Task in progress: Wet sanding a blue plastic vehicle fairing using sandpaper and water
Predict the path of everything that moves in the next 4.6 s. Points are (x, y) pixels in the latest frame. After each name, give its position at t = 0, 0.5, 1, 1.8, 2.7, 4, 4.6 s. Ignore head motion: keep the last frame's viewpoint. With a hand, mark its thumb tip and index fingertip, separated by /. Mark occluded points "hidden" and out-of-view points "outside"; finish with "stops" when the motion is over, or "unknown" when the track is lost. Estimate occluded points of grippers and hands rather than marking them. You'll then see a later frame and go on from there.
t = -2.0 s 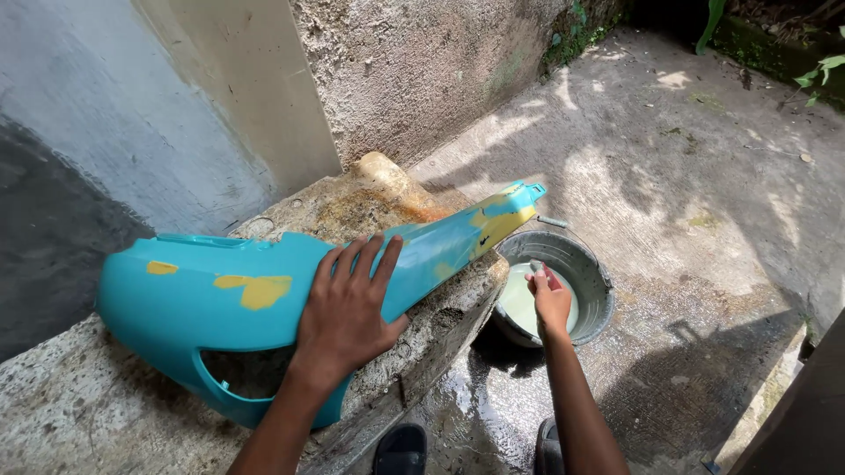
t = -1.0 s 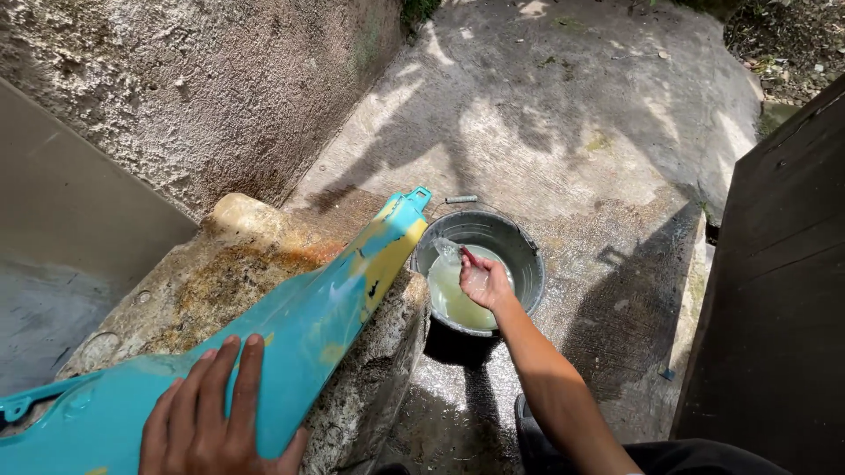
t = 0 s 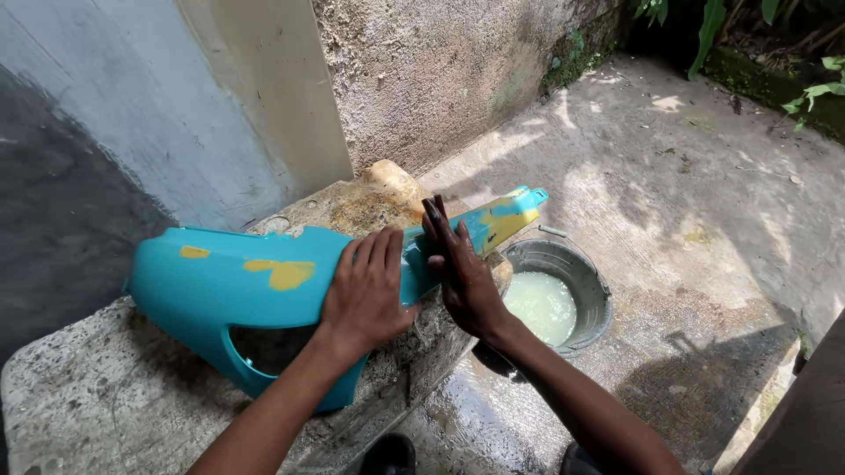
sandpaper with red backing: (433, 224) (478, 235) (508, 240) (542, 280) (485, 246) (464, 275) (510, 268)
left hand: (417, 301)/(398, 230) (412, 297)/(397, 235) (410, 298)/(397, 234) (409, 299)/(426, 237) (415, 301)/(404, 229) (412, 298)/(409, 232) (413, 300)/(410, 234)
right hand: (431, 256)/(433, 211) (473, 258)/(483, 218) (493, 267)/(512, 234) (531, 272)/(546, 262) (472, 274)/(482, 237) (447, 306)/(458, 269) (507, 284)/(509, 253)

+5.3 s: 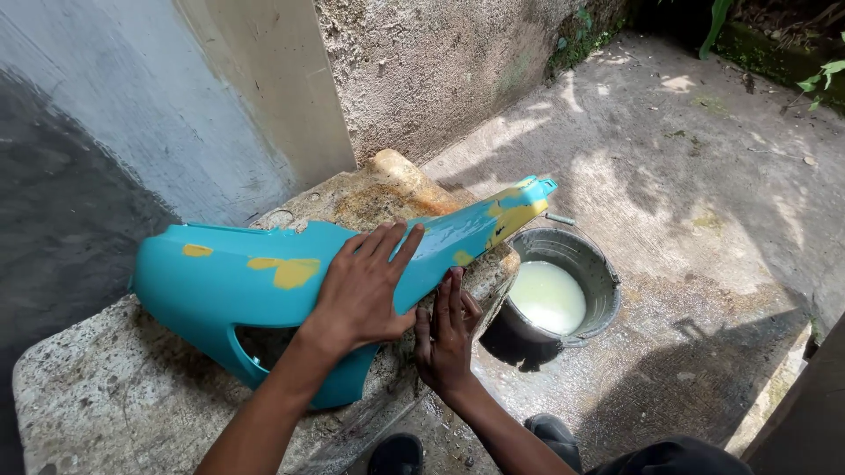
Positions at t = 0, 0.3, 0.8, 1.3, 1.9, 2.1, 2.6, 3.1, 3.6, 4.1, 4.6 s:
sandpaper with red backing: (452, 281) (496, 249) (502, 249) (499, 248) (496, 248) (453, 271) (457, 266) (463, 266) (461, 268) (463, 264) (464, 262)
right hand: (418, 307)/(441, 276) (465, 269)/(495, 238) (470, 269)/(504, 237) (470, 271)/(498, 236) (466, 275)/(492, 238) (433, 303)/(443, 270) (443, 297)/(447, 266) (435, 299)/(452, 264) (432, 299)/(454, 265) (437, 294)/(455, 259) (439, 293)/(454, 257)

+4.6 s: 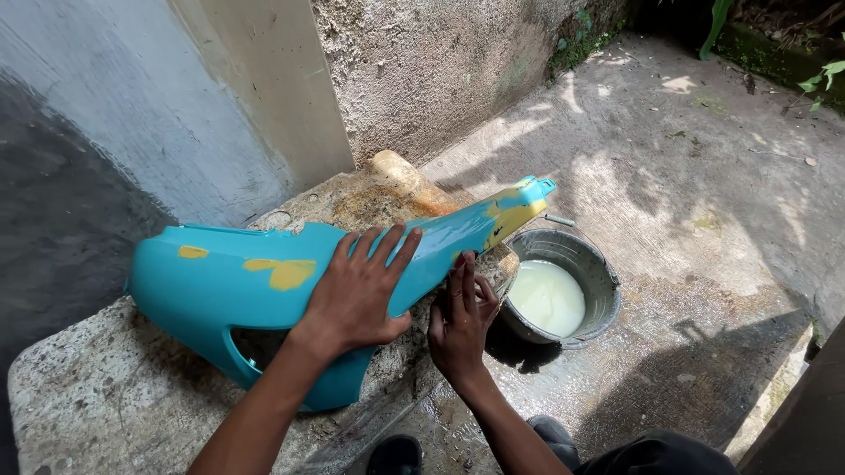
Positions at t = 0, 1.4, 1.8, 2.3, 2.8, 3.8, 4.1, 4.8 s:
sandpaper with red backing: (463, 264) (461, 271) (459, 272) (458, 272) (461, 270) (463, 269) (488, 255) (469, 262)
right hand: (438, 295)/(454, 259) (437, 305)/(450, 270) (434, 316)/(451, 274) (430, 307)/(447, 270) (436, 303)/(449, 267) (436, 300)/(451, 264) (454, 278)/(485, 243) (439, 293)/(463, 254)

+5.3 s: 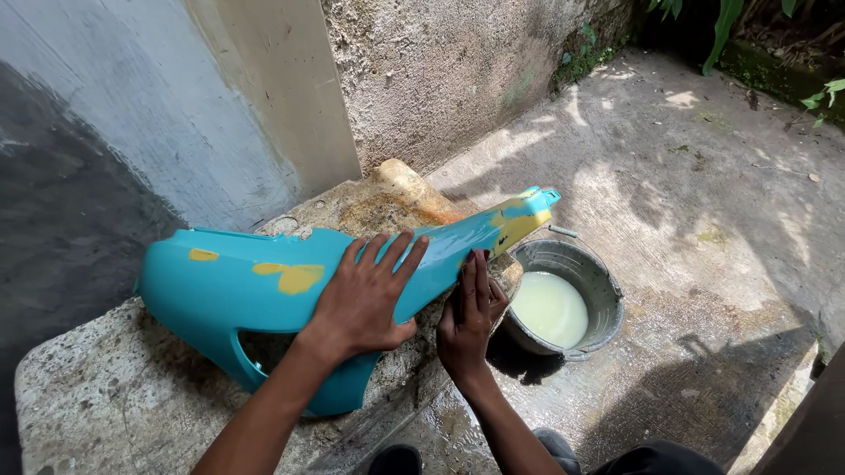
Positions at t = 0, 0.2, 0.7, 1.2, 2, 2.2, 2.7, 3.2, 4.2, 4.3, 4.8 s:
sandpaper with red backing: (477, 260) (478, 252) (482, 253) (482, 255) (494, 242) (485, 259) (487, 263) (488, 264) (485, 264) (488, 253) (485, 241)
right hand: (452, 287)/(467, 254) (457, 279)/(470, 248) (463, 284)/(473, 248) (460, 292)/(474, 249) (468, 272)/(488, 233) (456, 285)/(480, 251) (453, 296)/(481, 256) (435, 307)/(480, 257) (437, 305)/(475, 257) (443, 293)/(480, 245) (454, 290)/(478, 233)

